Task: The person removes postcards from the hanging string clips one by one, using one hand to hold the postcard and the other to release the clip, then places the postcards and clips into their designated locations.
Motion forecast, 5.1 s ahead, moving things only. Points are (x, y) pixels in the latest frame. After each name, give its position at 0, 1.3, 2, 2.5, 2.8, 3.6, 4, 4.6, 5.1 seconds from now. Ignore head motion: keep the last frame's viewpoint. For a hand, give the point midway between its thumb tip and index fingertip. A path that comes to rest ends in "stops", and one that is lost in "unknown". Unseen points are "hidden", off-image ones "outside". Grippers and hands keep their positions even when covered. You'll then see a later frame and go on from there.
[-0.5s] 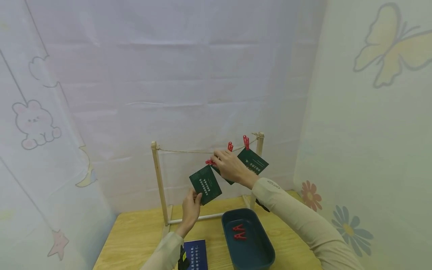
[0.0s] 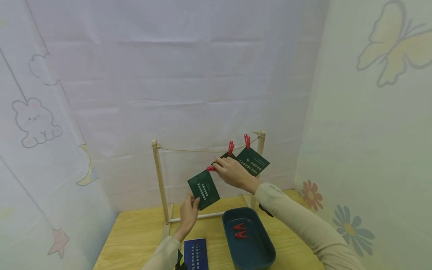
green postcard with two lines of text: (203, 190) (196, 208) (195, 223) (196, 237) (196, 247) (195, 252) stops
red plastic clip: (211, 169) (221, 193) (231, 214) (237, 227) (238, 236) (239, 243) (240, 243) stops
left hand: (202, 200) (193, 217) (191, 230) (190, 244) (190, 252) (190, 259) (189, 260) (188, 256) (194, 244)
right hand: (218, 170) (229, 195) (238, 217) (245, 231) (248, 238) (246, 242) (247, 244) (246, 242) (245, 229)

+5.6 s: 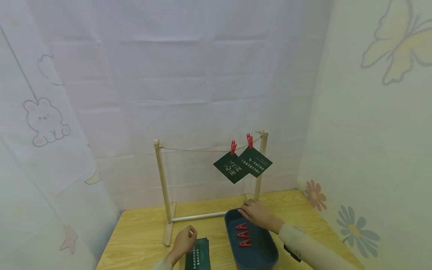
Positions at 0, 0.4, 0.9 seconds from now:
left hand: (201, 235) (205, 227) (210, 218)
right hand: (245, 213) (244, 199) (242, 176)

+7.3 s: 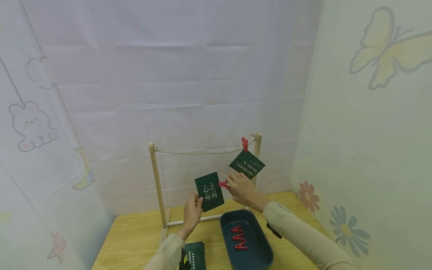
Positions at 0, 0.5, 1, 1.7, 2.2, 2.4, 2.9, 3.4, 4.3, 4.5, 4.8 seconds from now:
green postcard with four large characters: (209, 191) (205, 200) (201, 209) (195, 229) (194, 246) (193, 250) (193, 254) (193, 258) stops
red plastic clip: (223, 184) (225, 197) (229, 207) (234, 226) (237, 241) (238, 246) (240, 254) (241, 254) stops
left hand: (206, 199) (202, 207) (197, 215) (190, 236) (187, 250) (187, 255) (186, 260) (185, 262) (193, 242) (199, 237) (207, 228)
right hand: (232, 187) (233, 199) (237, 208) (241, 230) (246, 244) (247, 249) (248, 255) (248, 256) (247, 233) (246, 219) (250, 201)

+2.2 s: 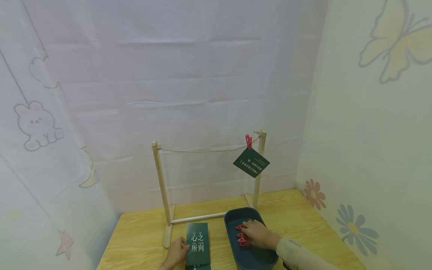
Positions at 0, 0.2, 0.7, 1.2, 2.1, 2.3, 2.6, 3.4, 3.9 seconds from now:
green postcard with four large characters: (198, 244) (197, 248) (197, 252) (197, 256) stops
red plastic clip: (241, 239) (243, 245) (244, 252) (246, 253) stops
left hand: (192, 248) (191, 253) (190, 258) (189, 259) (197, 240) (203, 235) (211, 226) (220, 222) (222, 218)
right hand: (250, 243) (251, 247) (252, 254) (253, 255) (251, 231) (251, 217) (255, 200) (246, 153) (246, 136)

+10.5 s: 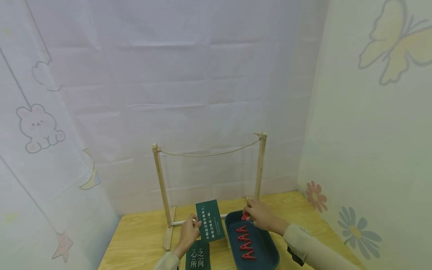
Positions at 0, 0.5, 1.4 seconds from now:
green postcard with small text lines: (209, 221) (204, 235) (196, 254)
red plastic clip: (246, 218) (247, 232) (249, 259)
left hand: (204, 223) (198, 237) (188, 256)
right hand: (250, 219) (253, 234) (257, 261)

